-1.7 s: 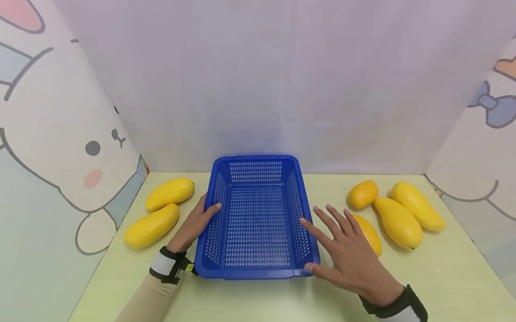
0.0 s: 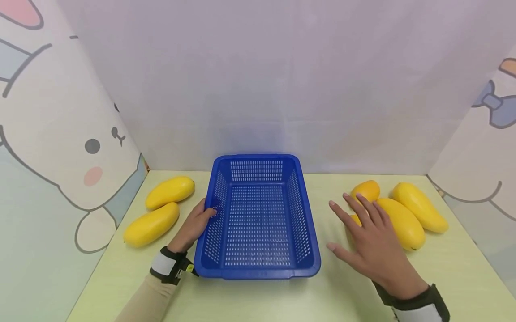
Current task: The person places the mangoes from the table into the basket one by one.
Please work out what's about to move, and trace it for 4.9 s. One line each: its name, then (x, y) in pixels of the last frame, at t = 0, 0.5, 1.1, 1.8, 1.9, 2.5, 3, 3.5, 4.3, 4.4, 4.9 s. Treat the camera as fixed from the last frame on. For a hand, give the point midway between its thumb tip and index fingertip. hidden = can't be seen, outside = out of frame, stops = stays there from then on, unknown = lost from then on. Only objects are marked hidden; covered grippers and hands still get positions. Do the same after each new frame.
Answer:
small orange-yellow mango: (364, 233) (364, 233) (364, 233) (364, 233) (364, 233) (364, 233) (364, 233) (364, 232) (360, 226) stops
right hand: (331, 223) (340, 216) (344, 218) (342, 223) (342, 223) (342, 225) (343, 226) (348, 227) (346, 221) stops

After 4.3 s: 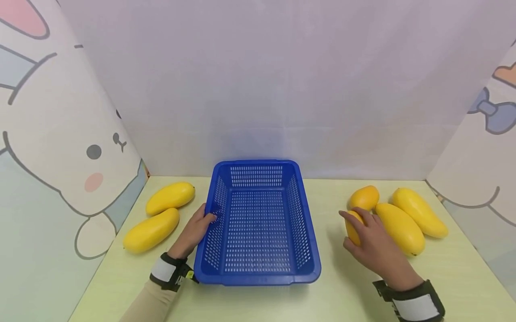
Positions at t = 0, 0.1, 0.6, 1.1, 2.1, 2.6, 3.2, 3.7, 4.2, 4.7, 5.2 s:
small orange-yellow mango: (359, 230) (358, 229) (356, 228) (351, 227) (342, 225) (337, 222) (332, 221) (328, 220) (327, 219) (317, 219) (311, 215)
right hand: (345, 226) (345, 225) (343, 224) (337, 223) (329, 221) (324, 219) (320, 217) (317, 216) (315, 216) (306, 215) (299, 212)

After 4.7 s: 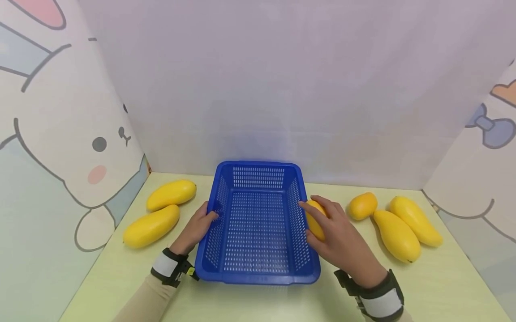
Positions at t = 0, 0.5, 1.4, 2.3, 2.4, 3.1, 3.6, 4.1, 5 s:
small orange-yellow mango: (318, 221) (313, 217) (307, 214) (296, 209) (294, 207) (277, 206) (262, 210) (253, 210) (249, 212)
right hand: (307, 218) (301, 214) (296, 212) (284, 206) (282, 206) (266, 207) (252, 210) (245, 212) (240, 215)

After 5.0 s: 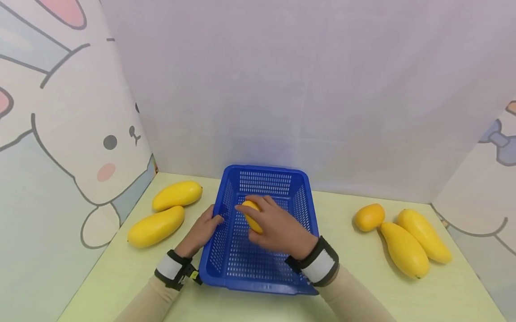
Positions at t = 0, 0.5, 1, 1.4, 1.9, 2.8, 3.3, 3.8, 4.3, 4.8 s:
small orange-yellow mango: (255, 216) (253, 211) (250, 207) (248, 204) (247, 200) stops
right hand: (246, 220) (244, 215) (241, 212) (240, 208) (239, 204) (239, 201) stops

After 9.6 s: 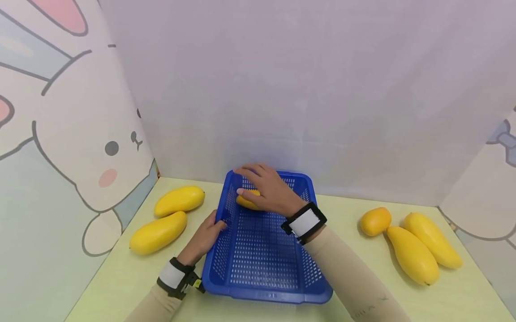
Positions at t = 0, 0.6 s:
right hand: (239, 182) (252, 174)

